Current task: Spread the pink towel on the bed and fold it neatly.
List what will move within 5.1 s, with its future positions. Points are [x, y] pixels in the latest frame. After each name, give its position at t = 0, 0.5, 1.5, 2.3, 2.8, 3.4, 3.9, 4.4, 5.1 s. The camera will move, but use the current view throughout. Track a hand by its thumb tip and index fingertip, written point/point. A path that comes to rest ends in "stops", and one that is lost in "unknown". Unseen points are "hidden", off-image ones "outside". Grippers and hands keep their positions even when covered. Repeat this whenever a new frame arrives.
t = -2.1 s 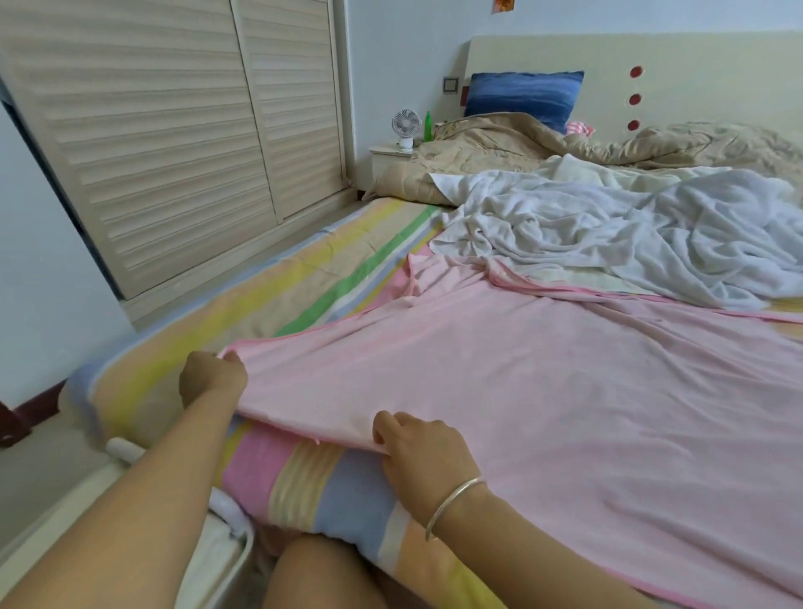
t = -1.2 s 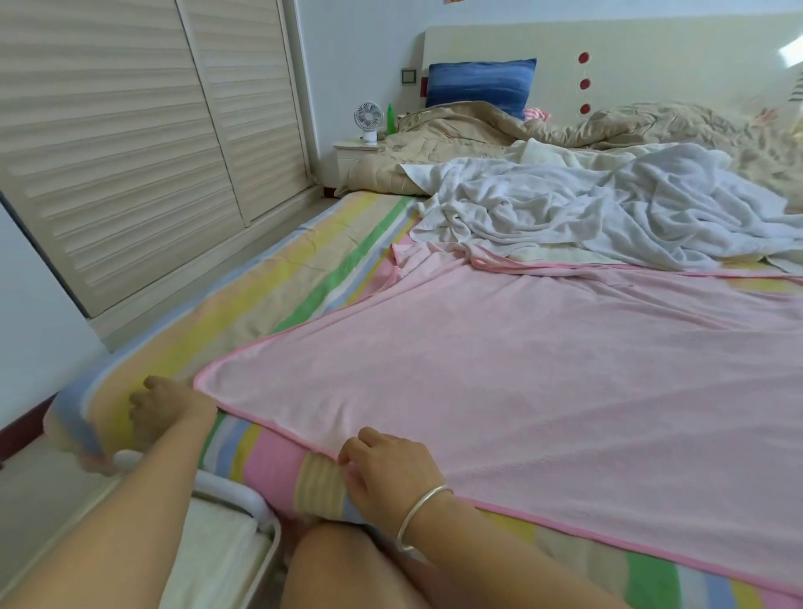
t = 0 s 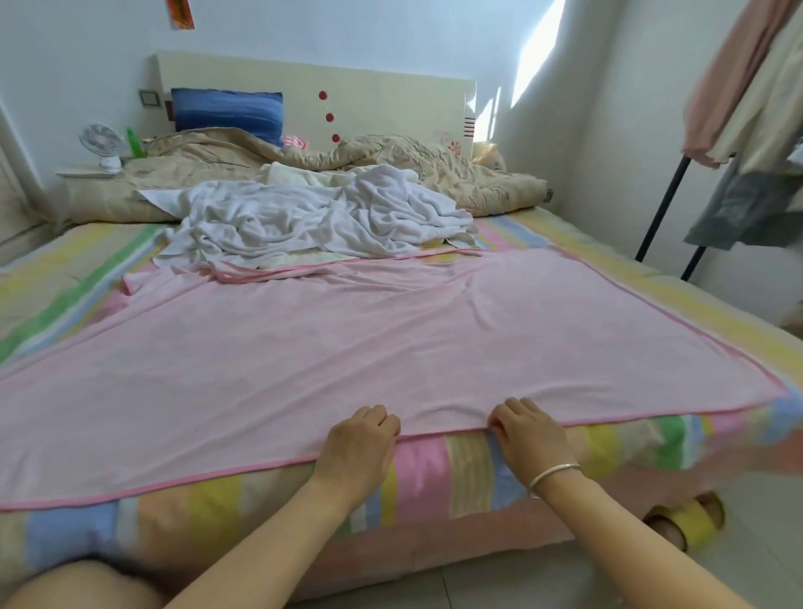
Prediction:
pink towel with rabbit print: [370, 342] [362, 348] [318, 340] [238, 324] [197, 339] [181, 343] [242, 320] [229, 349] [233, 365]
left hand: [380, 458]/[385, 452] [400, 438]/[402, 435] [106, 353]/[102, 345] [129, 304]/[117, 324] [77, 305]/[84, 315] [18, 310]/[11, 331] [43, 314]/[37, 321] outside outside
right hand: [501, 442]/[500, 436] [504, 446]/[499, 436] [201, 375]/[217, 349] [117, 275]/[129, 265] [119, 254]/[123, 254] [83, 269]/[84, 261] [87, 333]/[82, 314] outside outside

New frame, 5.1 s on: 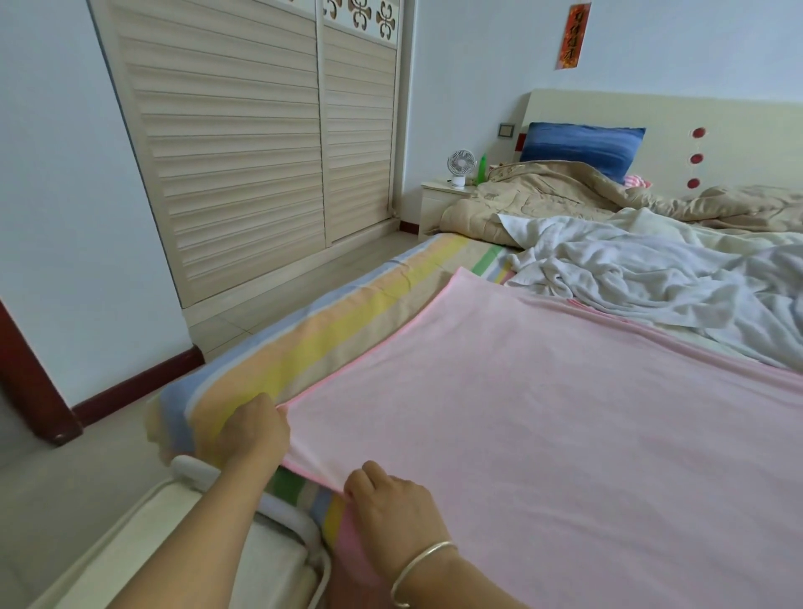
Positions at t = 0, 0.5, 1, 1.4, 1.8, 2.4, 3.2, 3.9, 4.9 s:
pink towel with rabbit print: [577, 439] [660, 462] [660, 462] [640, 417] [618, 411] [608, 399] [535, 376] [510, 361] [456, 357]
left hand: [274, 397]/[264, 408] [498, 418]/[497, 395] [697, 409]/[694, 393] [627, 334]/[622, 322] [605, 312]/[602, 319] [588, 310]/[595, 306] [490, 299]/[487, 310] [495, 297]/[492, 295] [476, 289]/[476, 281]
right hand: [358, 512]/[360, 518] [576, 495]/[566, 462] [734, 441]/[731, 426] [721, 350]/[713, 347] [686, 346]/[680, 347] [697, 331]/[687, 328] [527, 296]/[530, 277] [504, 280]/[516, 283] [476, 275]/[479, 280]

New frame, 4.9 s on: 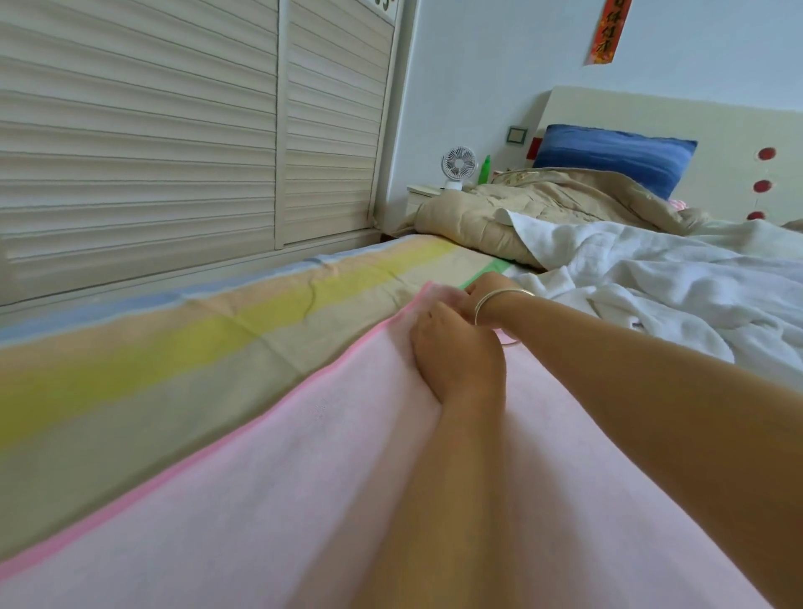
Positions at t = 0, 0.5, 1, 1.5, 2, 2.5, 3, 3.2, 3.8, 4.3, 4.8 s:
pink towel with rabbit print: [401, 477] [392, 479] [384, 487] [654, 590] [654, 590] hidden hidden hidden hidden hidden hidden
left hand: [460, 329]/[461, 312] [477, 343]/[458, 302] [466, 324]/[454, 322] [432, 397]/[451, 375] unknown
right hand: [463, 300]/[468, 311] [466, 254]/[460, 244] [476, 306]/[475, 280] [524, 511]/[530, 435] unknown

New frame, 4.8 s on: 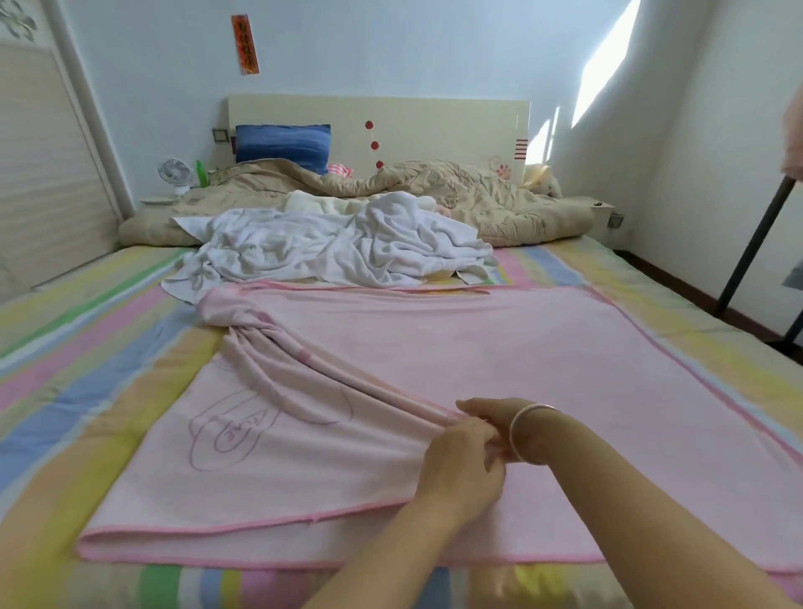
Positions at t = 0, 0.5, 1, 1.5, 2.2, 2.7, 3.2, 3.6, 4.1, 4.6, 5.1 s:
pink towel with rabbit print: [427, 389] [450, 398] [485, 391] [499, 395] [510, 393] [552, 405] [549, 411] [542, 410] [547, 415] [546, 416] [554, 424]
left hand: [493, 452]/[510, 440] [692, 456]/[684, 438] outside outside outside [583, 553]/[605, 534] [348, 570]/[360, 540] [287, 590]/[300, 566] [241, 572]/[250, 537] [319, 574]/[308, 533] [421, 598]/[433, 569]
right hand: [454, 411]/[461, 430] [656, 405]/[655, 411] [766, 434]/[766, 440] [799, 480]/outside outside [697, 568]/[684, 554] [567, 573]/[570, 557] [545, 545]/[546, 543] [556, 544]/[556, 550] [597, 564]/[586, 546] [614, 603]/[600, 580]

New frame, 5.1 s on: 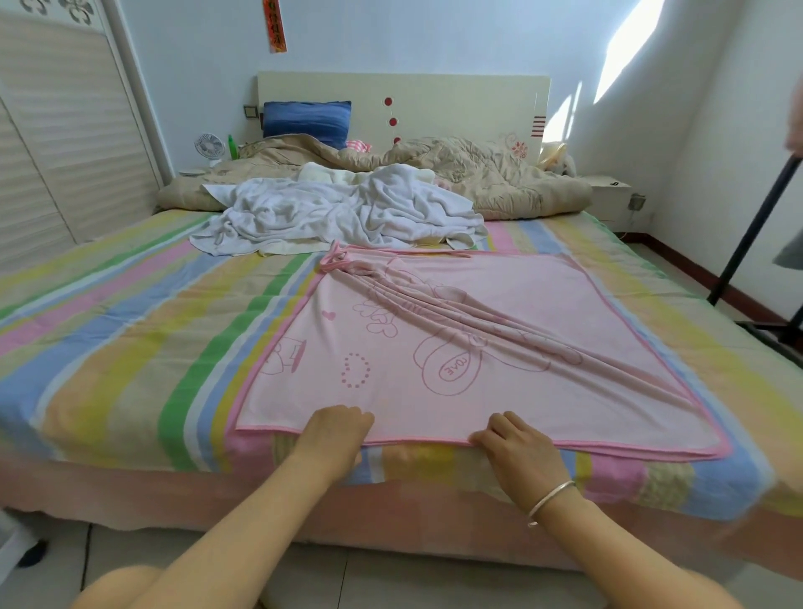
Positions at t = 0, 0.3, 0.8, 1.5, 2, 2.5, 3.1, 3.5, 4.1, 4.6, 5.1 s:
pink towel with rabbit print: [464, 339] [467, 336] [458, 328] [457, 327] [454, 314] [437, 309] [445, 296] [450, 294] [462, 283] [475, 290] [480, 292]
left hand: [345, 448]/[357, 431] [377, 402]/[378, 405] [432, 323]/[435, 325] [420, 321]/[425, 319] [413, 293]/[406, 304] [396, 292]/[394, 300] [493, 270]/[492, 261] [460, 259]/[458, 253] [473, 258]/[482, 242] [496, 260]/[493, 257] [487, 261]/[486, 262]
right hand: [493, 471]/[480, 450] [500, 419]/[482, 416] [545, 346]/[532, 349] [479, 328]/[478, 319] [452, 307]/[453, 315] [403, 296]/[401, 293] [542, 223]/[545, 223] [540, 266]/[548, 265] [527, 240]/[519, 246] [518, 259]/[517, 263] [553, 259]/[558, 266]

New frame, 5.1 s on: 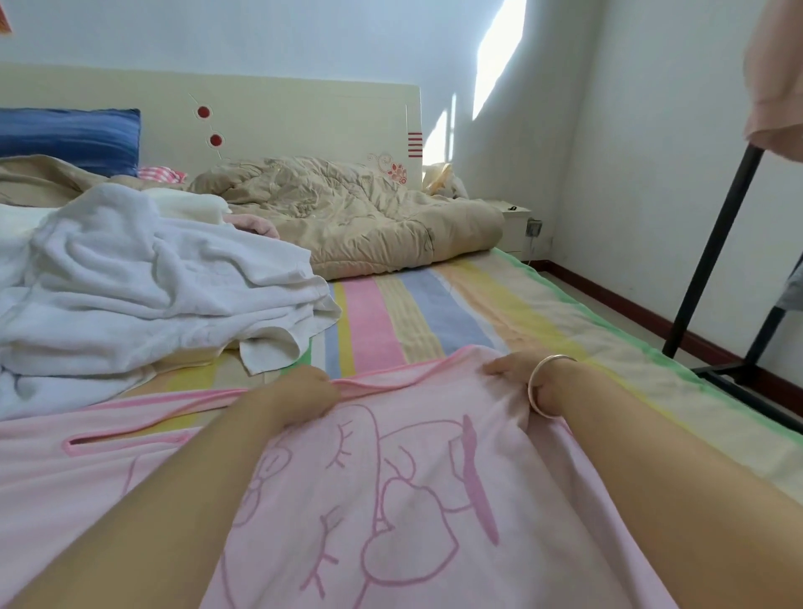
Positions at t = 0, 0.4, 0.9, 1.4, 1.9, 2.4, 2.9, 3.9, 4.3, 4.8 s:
pink towel with rabbit print: [314, 496] [315, 491] [322, 521] outside outside outside outside outside outside hidden
left hand: [331, 395]/[328, 398] [351, 374]/[327, 397] [329, 371]/[340, 352] [567, 558]/[557, 559] outside outside outside outside outside unknown
right hand: [476, 367]/[488, 377] [490, 352]/[498, 362] [489, 349]/[508, 368] [539, 469]/[566, 500] [566, 530]/[602, 549] [581, 466]/[599, 496] [557, 430]/[530, 415] [538, 417]/[547, 405] [737, 600]/[724, 590] outside

